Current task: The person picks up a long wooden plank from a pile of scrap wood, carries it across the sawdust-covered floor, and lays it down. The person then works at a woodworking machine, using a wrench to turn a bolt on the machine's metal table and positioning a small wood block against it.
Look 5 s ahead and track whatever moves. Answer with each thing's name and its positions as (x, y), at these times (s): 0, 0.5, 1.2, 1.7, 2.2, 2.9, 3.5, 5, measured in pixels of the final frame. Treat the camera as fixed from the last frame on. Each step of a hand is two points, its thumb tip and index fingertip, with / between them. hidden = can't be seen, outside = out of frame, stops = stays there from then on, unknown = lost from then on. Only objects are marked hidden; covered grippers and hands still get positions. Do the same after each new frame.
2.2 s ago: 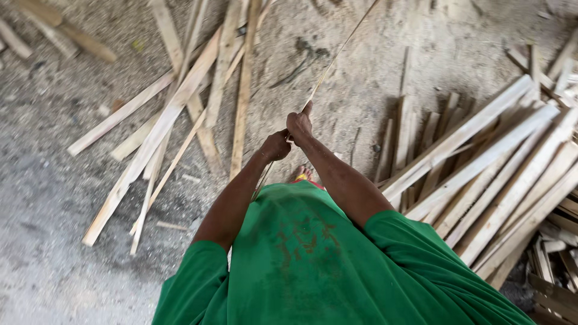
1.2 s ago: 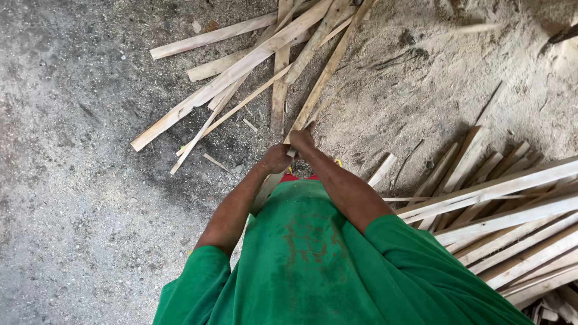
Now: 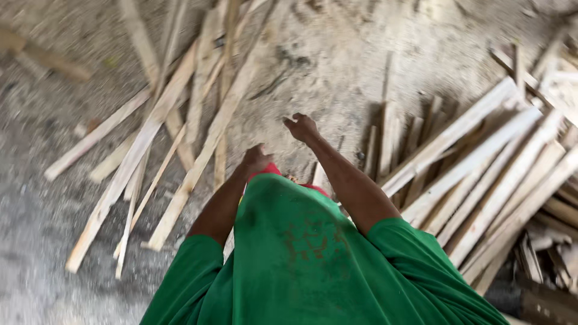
left hand: (279, 151)/(267, 138) (403, 48)/(398, 45) outside outside outside outside outside outside
right hand: (277, 115)/(290, 112) (422, 30)/(420, 39) outside outside outside outside outside outside

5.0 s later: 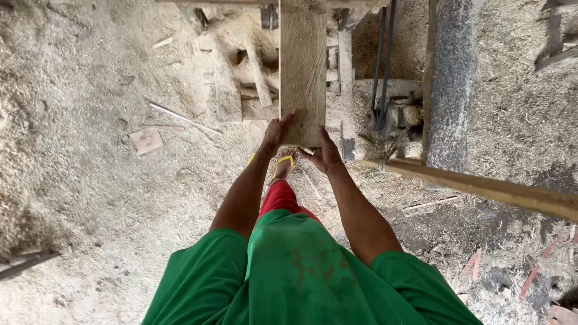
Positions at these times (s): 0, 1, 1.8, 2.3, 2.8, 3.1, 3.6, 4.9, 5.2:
long wide wooden plank: (303, 63) (300, 173) (304, 246) (294, 263) (296, 271) (299, 259) (297, 267) (295, 251) (297, 249)
left hand: (293, 113)/(297, 122) (285, 289)/(284, 284) outside outside outside outside outside outside outside
right hand: (320, 129)/(312, 127) (320, 299)/(301, 292) outside outside outside outside outside outside outside

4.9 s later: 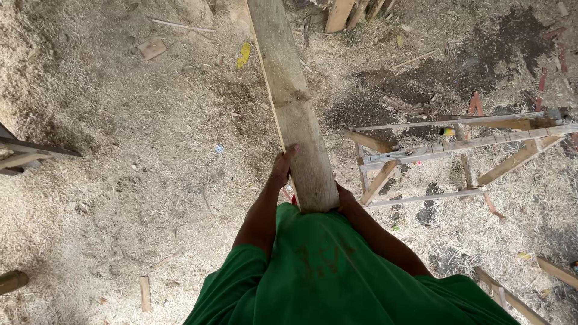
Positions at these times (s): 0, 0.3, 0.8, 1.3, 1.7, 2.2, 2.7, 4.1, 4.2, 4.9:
long wide wooden plank: (291, 101) (292, 99) (291, 96) (287, 98) (281, 102) (286, 96) (288, 96) (287, 86) (289, 85) (284, 82)
left hand: (297, 147)/(300, 148) (298, 146)/(301, 146) (297, 143)/(299, 144) (293, 145)/(295, 146) (286, 147)/(285, 150) (291, 143)/(296, 145) (297, 177)/(298, 178) (297, 166)/(296, 166) (299, 166)/(300, 166) (293, 162)/(294, 163)

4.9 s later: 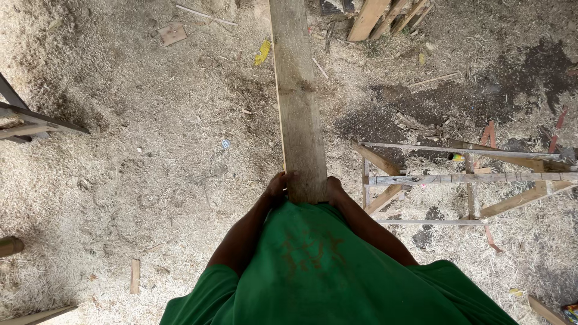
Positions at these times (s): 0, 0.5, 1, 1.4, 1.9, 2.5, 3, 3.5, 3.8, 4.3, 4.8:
long wide wooden plank: (297, 90) (296, 85) (296, 82) (295, 78) (295, 74) (293, 64) (295, 58) (293, 50) (294, 47) (295, 46) (297, 55)
left hand: (295, 173)/(296, 172) (294, 167)/(296, 169) (293, 162)/(296, 166) (293, 158)/(296, 161) (295, 154)/(296, 156) (294, 145)/(299, 148) (293, 137)/(298, 141) (293, 130)/(297, 136) (294, 127)/(296, 134) (295, 125)/(297, 133) (298, 136)/(300, 140)
right hand: (324, 178)/(311, 182) (323, 173)/(310, 177) (324, 168)/(312, 174) (323, 164)/(310, 169) (322, 160)/(310, 167) (319, 151)/(308, 157) (320, 143)/(309, 149) (318, 134)/(306, 141) (317, 132)/(307, 139) (318, 131)/(308, 137) (324, 146)/(314, 150)

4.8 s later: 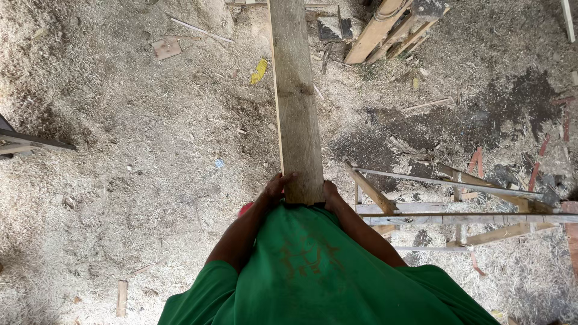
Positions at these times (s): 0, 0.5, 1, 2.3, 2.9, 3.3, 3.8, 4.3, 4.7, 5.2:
long wide wooden plank: (294, 91) (298, 105) (293, 79) (292, 63) (292, 55) (291, 49) (289, 38) (288, 29) (287, 20) (286, 9)
left hand: (293, 174)/(295, 175) (297, 184)/(298, 187) (292, 158)/(296, 161) (291, 140)/(293, 143) (290, 133)/(293, 139) (289, 127)/(293, 132) (287, 116)/(291, 121) (288, 106)/(292, 113) (286, 97)/(289, 106) (285, 87)/(289, 96)
right hand: (319, 181)/(308, 185) (319, 189)/(309, 193) (315, 164)/(304, 169) (315, 147)/(304, 153) (311, 138)/(300, 143) (311, 130)/(300, 136) (306, 118)/(298, 125) (306, 110)/(299, 120) (306, 101)/(298, 109) (304, 91)/(295, 99)

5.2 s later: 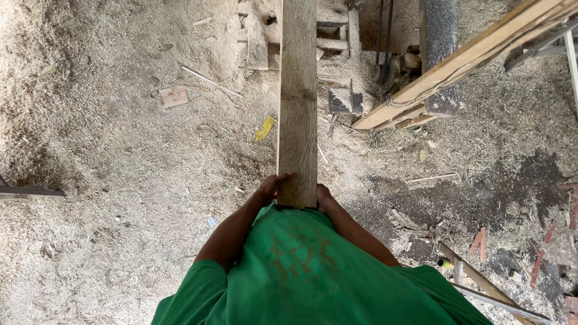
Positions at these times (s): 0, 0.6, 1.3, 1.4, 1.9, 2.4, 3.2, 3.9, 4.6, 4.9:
long wide wooden plank: (298, 98) (299, 100) (300, 94) (300, 93) (301, 80) (301, 73) (300, 57) (299, 45) (300, 32) (301, 27)
left hand: (288, 175)/(292, 180) (289, 178)/(292, 180) (291, 172)/(291, 171) (292, 169)/(293, 169) (290, 157)/(290, 161) (290, 148)/(291, 152) (290, 130)/(290, 134) (290, 118)/(287, 125) (291, 106)/(291, 113) (291, 100)/(291, 108)
right hand: (308, 180)/(297, 186) (311, 185)/(300, 191) (313, 179)/(301, 184) (313, 177)/(302, 183) (313, 166)/(301, 171) (315, 157)/(303, 162) (312, 140)/(301, 146) (311, 126)/(300, 131) (311, 113)/(301, 119) (312, 109)/(301, 115)

